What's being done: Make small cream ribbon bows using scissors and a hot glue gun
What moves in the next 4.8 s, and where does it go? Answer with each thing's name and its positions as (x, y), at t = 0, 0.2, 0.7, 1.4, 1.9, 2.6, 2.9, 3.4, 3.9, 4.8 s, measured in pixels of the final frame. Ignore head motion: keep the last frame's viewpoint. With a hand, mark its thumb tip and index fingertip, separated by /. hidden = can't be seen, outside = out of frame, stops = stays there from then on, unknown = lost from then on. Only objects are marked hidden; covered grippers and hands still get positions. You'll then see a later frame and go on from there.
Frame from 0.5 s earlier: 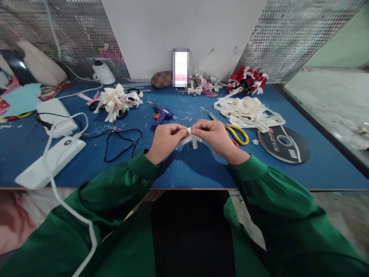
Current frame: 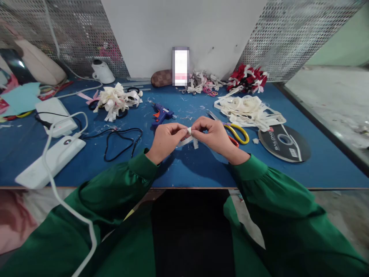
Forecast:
left hand: (189, 130)/(191, 134) (188, 130)/(191, 133) (186, 131)/(191, 134) (186, 130)/(187, 134) (185, 133)/(187, 138) (186, 135)/(188, 140) (185, 134)/(187, 139) (189, 127)/(187, 125) (192, 129)/(184, 131) (192, 131)/(190, 134)
right hand: (193, 131)/(194, 136) (192, 132)/(192, 136) (190, 130)/(192, 133) (190, 131)/(192, 133) (190, 132)/(191, 134) (190, 133)/(191, 135) (191, 133)/(192, 135) (194, 128)/(195, 131) (194, 121)/(195, 128) (190, 129)/(194, 133)

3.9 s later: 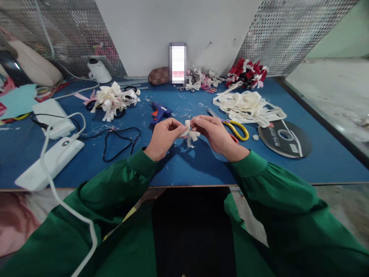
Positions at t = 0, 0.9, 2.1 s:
left hand: (191, 127)/(183, 129) (191, 130)/(188, 132) (195, 133)/(187, 140)
right hand: (192, 119)/(193, 126) (188, 127)/(193, 131) (191, 128)/(195, 133)

